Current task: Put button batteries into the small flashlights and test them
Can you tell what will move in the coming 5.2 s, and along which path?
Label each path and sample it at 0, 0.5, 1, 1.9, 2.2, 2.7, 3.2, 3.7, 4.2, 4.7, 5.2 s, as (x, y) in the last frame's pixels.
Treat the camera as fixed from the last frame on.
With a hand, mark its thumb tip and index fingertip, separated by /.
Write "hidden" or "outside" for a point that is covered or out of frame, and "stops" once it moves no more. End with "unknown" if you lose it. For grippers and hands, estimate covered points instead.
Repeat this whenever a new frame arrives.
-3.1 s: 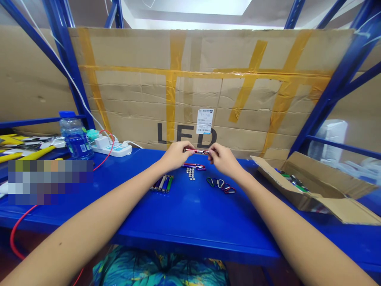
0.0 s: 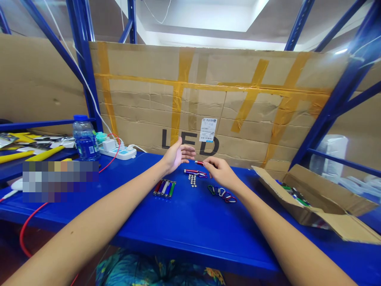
red mini flashlight with carabiner: (200, 163) (199, 164) (200, 164) (200, 163) (202, 163) (205, 160) (204, 163) (203, 163) (199, 165) (194, 163) (192, 169)
left hand: (181, 135)/(194, 150) (181, 135)/(194, 151) (182, 136)/(194, 151) (183, 136)/(195, 152) (183, 136)/(196, 152) (183, 137)/(196, 153) (184, 137)/(197, 154) (185, 138)/(197, 155) (200, 166)/(199, 166) (188, 163)/(191, 165) (185, 167)/(189, 168)

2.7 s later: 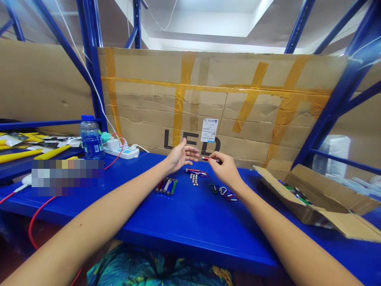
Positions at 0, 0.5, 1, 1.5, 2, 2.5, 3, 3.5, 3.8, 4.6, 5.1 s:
red mini flashlight with carabiner: (207, 158) (205, 161) (205, 161) (201, 163) (196, 162) (194, 168) stops
green mini flashlight: (174, 187) (174, 187) (174, 187) (174, 187) (174, 187) (174, 187) (174, 187) (174, 187) (174, 187) (188, 182) (198, 179)
left hand: (185, 136)/(198, 152) (186, 136)/(199, 152) (187, 137)/(199, 153) (202, 164)/(201, 164) (190, 162)/(193, 164) (187, 166)/(191, 167) (192, 169)/(194, 168) (184, 170)/(184, 171) (178, 178)/(178, 178) (178, 179)/(182, 182) (183, 183)/(185, 184)
right hand: (210, 159)/(209, 164) (210, 161)/(208, 165) (209, 160)/(207, 165) (202, 164)/(200, 166) (207, 164)/(198, 164) (206, 168)/(198, 168) (203, 169)/(195, 167) (202, 173)/(200, 178) (185, 189)/(176, 189) (177, 189)/(180, 186) (202, 185)/(195, 179)

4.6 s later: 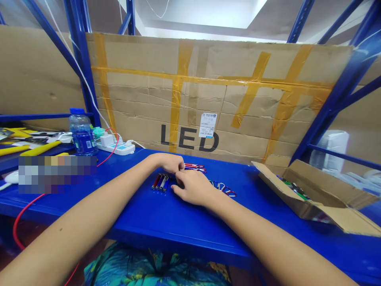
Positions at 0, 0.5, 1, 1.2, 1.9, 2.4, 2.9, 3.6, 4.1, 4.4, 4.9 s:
green mini flashlight: (186, 178) (195, 175) (211, 167) (211, 168) (208, 172) stops
left hand: (175, 175)/(179, 179) (180, 180)/(182, 181) (192, 178)/(191, 179) (193, 180)/(191, 179) (185, 175)/(190, 179) (185, 178)/(188, 180) (192, 173)/(192, 173) (203, 172)/(206, 174) (187, 175)/(191, 178) (190, 178)/(191, 180) (185, 178)/(186, 180)
right hand: (174, 186)/(177, 183) (200, 182)/(192, 175) (213, 173)/(206, 167) (211, 173)/(203, 167) (206, 177)/(205, 173) (205, 180)/(203, 180) (206, 182)/(202, 179) (204, 178)/(202, 180) (206, 178)/(199, 177) stops

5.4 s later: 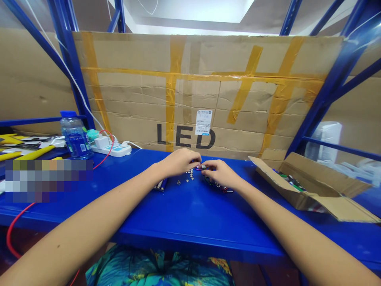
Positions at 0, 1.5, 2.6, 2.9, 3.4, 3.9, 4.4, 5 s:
green mini flashlight: (206, 168) (204, 170) (203, 168) (203, 168) (195, 162) (183, 146) (195, 152) (201, 158)
small flashlight end cap: (179, 183) (179, 183) (179, 183) (179, 183) (179, 183) (192, 168) (204, 154) (205, 158)
left hand: (198, 164)/(200, 165) (186, 181)/(188, 183) (200, 169)/(202, 169) (199, 169)/(202, 168) (196, 159)/(197, 159) (186, 141)/(188, 139) (197, 156)/(200, 153) (204, 161)/(204, 160)
right hand: (203, 172)/(200, 172) (200, 177)/(197, 176) (202, 175)/(200, 176) (201, 173)/(202, 175) (197, 169)/(196, 172) (180, 185)/(177, 189) (206, 158)/(203, 155) (205, 158)/(206, 157)

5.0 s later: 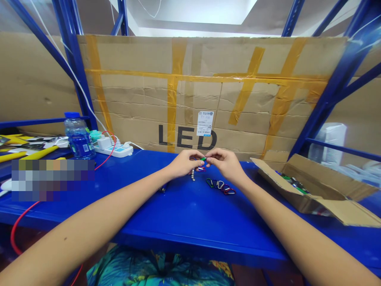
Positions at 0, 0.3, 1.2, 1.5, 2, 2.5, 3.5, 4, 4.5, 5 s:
left hand: (205, 163)/(206, 161) (205, 164)/(205, 161) (204, 164)/(203, 164) (202, 161)/(202, 166) (204, 161)/(202, 166) (205, 168)/(201, 170) (201, 163)/(196, 170) (204, 166)/(203, 169) (202, 164)/(201, 169) (202, 164)/(201, 166)
right hand: (206, 159)/(207, 158) (206, 161)/(207, 159) (204, 163)/(207, 166) (204, 165)/(207, 167) (202, 166)/(207, 173) (204, 167)/(208, 174) (208, 166)/(212, 173) stops

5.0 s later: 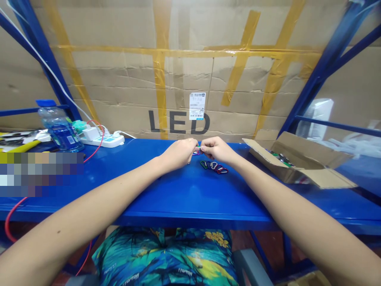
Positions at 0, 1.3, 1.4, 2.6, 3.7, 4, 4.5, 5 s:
green mini flashlight: (197, 148) (190, 138) (190, 139) (192, 145) (195, 144) (195, 143) (193, 136) (196, 141)
green carabiner clip: (204, 164) (195, 170) (195, 170) (200, 148) (203, 144) (202, 142) (207, 140) hidden
left hand: (195, 148)/(195, 149) (190, 139)/(189, 141) (190, 139)/(189, 141) (193, 149)/(192, 151) (196, 147)/(196, 145) (194, 147)/(194, 145) (190, 138)/(191, 137) (194, 143)/(199, 141)
right hand: (199, 148)/(206, 153) (197, 169)/(199, 167) (197, 173)/(199, 169) (197, 145)/(202, 149) (202, 144)/(203, 149) (201, 144)/(199, 148) (206, 137)/(204, 142) (197, 146)/(191, 140)

